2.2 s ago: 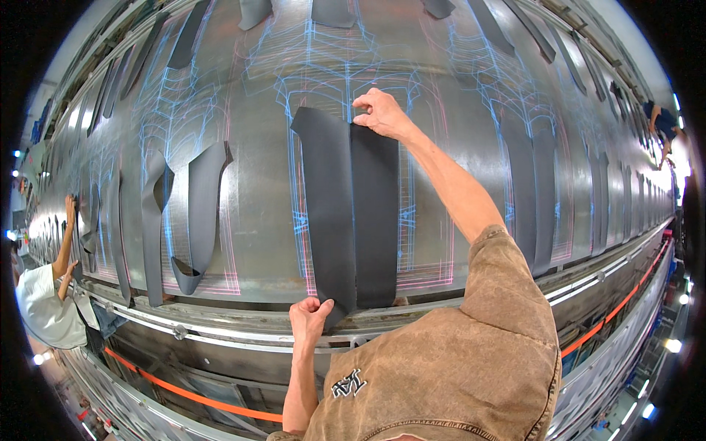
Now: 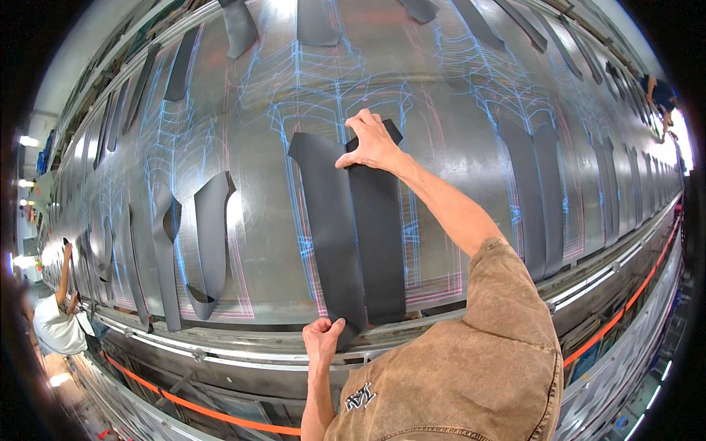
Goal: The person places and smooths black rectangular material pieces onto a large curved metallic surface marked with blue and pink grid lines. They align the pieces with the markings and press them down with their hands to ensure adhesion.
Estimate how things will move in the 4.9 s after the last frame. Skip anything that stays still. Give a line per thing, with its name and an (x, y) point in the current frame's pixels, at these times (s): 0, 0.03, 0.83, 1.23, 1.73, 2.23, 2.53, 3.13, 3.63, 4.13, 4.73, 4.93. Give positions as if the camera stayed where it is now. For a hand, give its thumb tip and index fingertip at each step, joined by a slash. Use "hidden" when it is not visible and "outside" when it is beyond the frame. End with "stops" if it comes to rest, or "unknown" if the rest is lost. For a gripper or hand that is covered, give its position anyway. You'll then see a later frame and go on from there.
long black material piece: (332, 232) (332, 232) (334, 232) (333, 216) (324, 251) (327, 237) (346, 293) (283, 255) (324, 240) (327, 235) stops
left hand: (340, 321)/(331, 335) (340, 321)/(331, 335) (341, 319)/(333, 333) (343, 318)/(335, 333) (315, 325)/(320, 330) (342, 335)/(342, 344) (276, 312)/(230, 289) (234, 164)/(232, 155) (323, 143)/(320, 139) stops
right hand: (339, 167)/(348, 126) (340, 168)/(349, 126) (339, 137)/(352, 116) (341, 252)/(331, 230) (351, 162)/(363, 170) (324, 154)/(329, 157) (291, 266)/(293, 259) (337, 316)/(344, 316) (348, 307)/(347, 313) (351, 310)/(349, 317) (353, 309)/(350, 320) (357, 311)/(355, 321)

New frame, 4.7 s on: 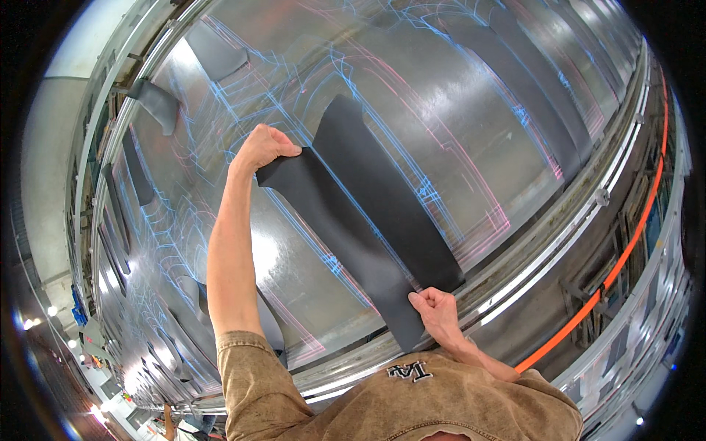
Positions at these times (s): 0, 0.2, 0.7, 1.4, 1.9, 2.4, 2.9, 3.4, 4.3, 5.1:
long black material piece: (345, 238) (344, 237) (346, 236) (347, 236) (344, 233) (345, 236) (338, 236) (355, 254) (347, 250) (343, 247)
left hand: (295, 152)/(287, 152) (295, 150)/(287, 152) (293, 150)/(286, 151) (293, 149)/(285, 151) (296, 151)/(286, 153) (297, 153)/(282, 149) (329, 191)/(299, 159) (364, 228)/(347, 192) (410, 318)/(429, 298) (407, 277)/(408, 273)
right hand: (411, 295)/(414, 306) (416, 294)/(419, 305) (414, 294)/(421, 307) (412, 295)/(420, 307) (414, 295)/(424, 308) (414, 295)/(423, 306) (416, 295)/(424, 306) (413, 299)/(432, 304) (452, 271)/(458, 273) (449, 269)/(455, 273)

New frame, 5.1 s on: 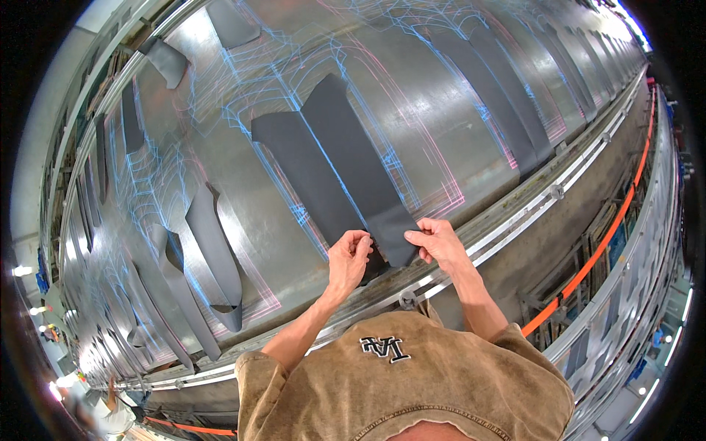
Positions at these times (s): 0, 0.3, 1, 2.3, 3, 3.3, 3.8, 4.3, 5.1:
long black material piece: (359, 165) (356, 168) (356, 171) (389, 171) (367, 169) (366, 169) stops
left hand: (367, 238)/(368, 237) (375, 247)/(378, 250) (378, 256)/(380, 257) (325, 101)/(326, 105) (311, 100)/(306, 99) (310, 101)/(305, 100) (310, 101)/(305, 100) (309, 100)/(305, 99) (312, 100)/(305, 83)
right hand: (406, 233)/(412, 239) (406, 240)/(411, 246) (411, 244)/(417, 247) (440, 232)/(450, 241) (422, 243)/(425, 247) (420, 244)/(422, 249) stops

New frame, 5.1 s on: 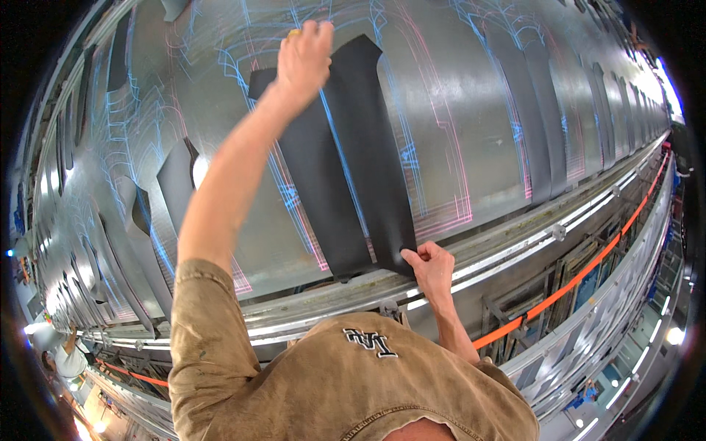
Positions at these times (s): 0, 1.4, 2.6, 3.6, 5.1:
long black material piece: (316, 176) (316, 176) (313, 183) (298, 206) (318, 181)
left hand: (333, 61)/(331, 39) (404, 174)/(390, 126) (333, 260)/(330, 261) (253, 85)/(253, 83) (278, 85)/(265, 85)
right hand: (407, 251)/(417, 258) (411, 252)/(423, 252) (359, 266)/(367, 270) (348, 291)/(363, 300) (363, 266)/(367, 278)

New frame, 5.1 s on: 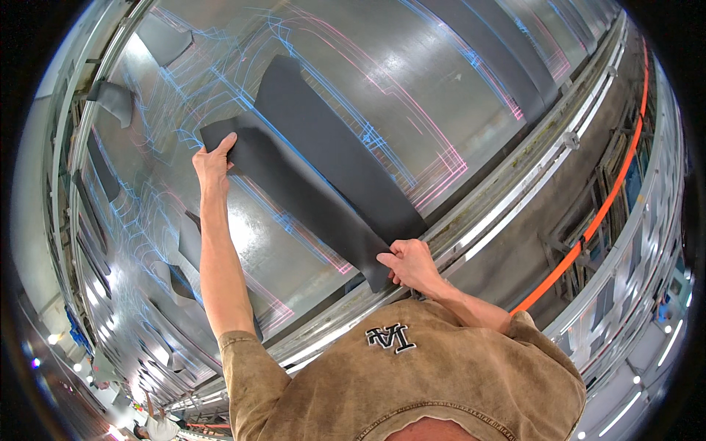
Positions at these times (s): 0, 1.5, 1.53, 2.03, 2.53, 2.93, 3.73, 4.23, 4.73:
long black material piece: (303, 198) (301, 197) (301, 197) (301, 196) (302, 196) (301, 193) (315, 206) (307, 202) (293, 190)
left hand: (235, 134)/(227, 138) (237, 134)/(233, 141) (237, 134)/(233, 141) (238, 132)/(232, 139) (240, 132)/(231, 139) (247, 128)/(238, 108) (323, 182)/(293, 152) (275, 127)/(252, 101) (361, 230)/(332, 192)

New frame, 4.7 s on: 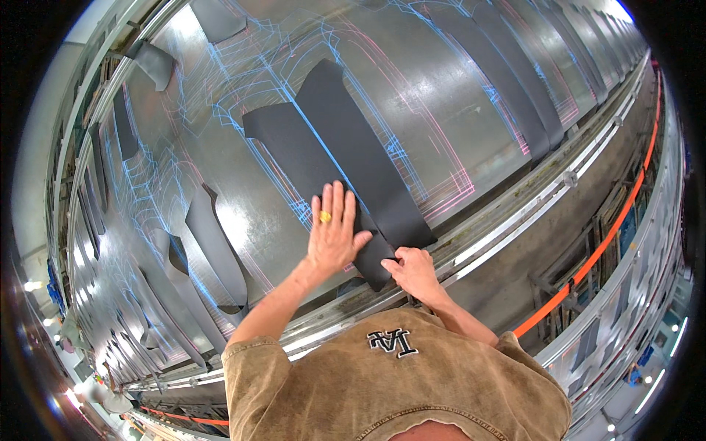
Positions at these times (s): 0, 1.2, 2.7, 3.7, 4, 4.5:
long black material piece: (362, 157) (360, 159) (375, 171) (372, 160) stops
left hand: (368, 235)/(348, 193) (380, 288)/(380, 268) (329, 114)/(341, 117) (303, 93)/(298, 91) stops
right hand: (385, 262)/(399, 265) (424, 241)/(426, 232) (410, 224)/(450, 240) (426, 231)/(431, 239) stops

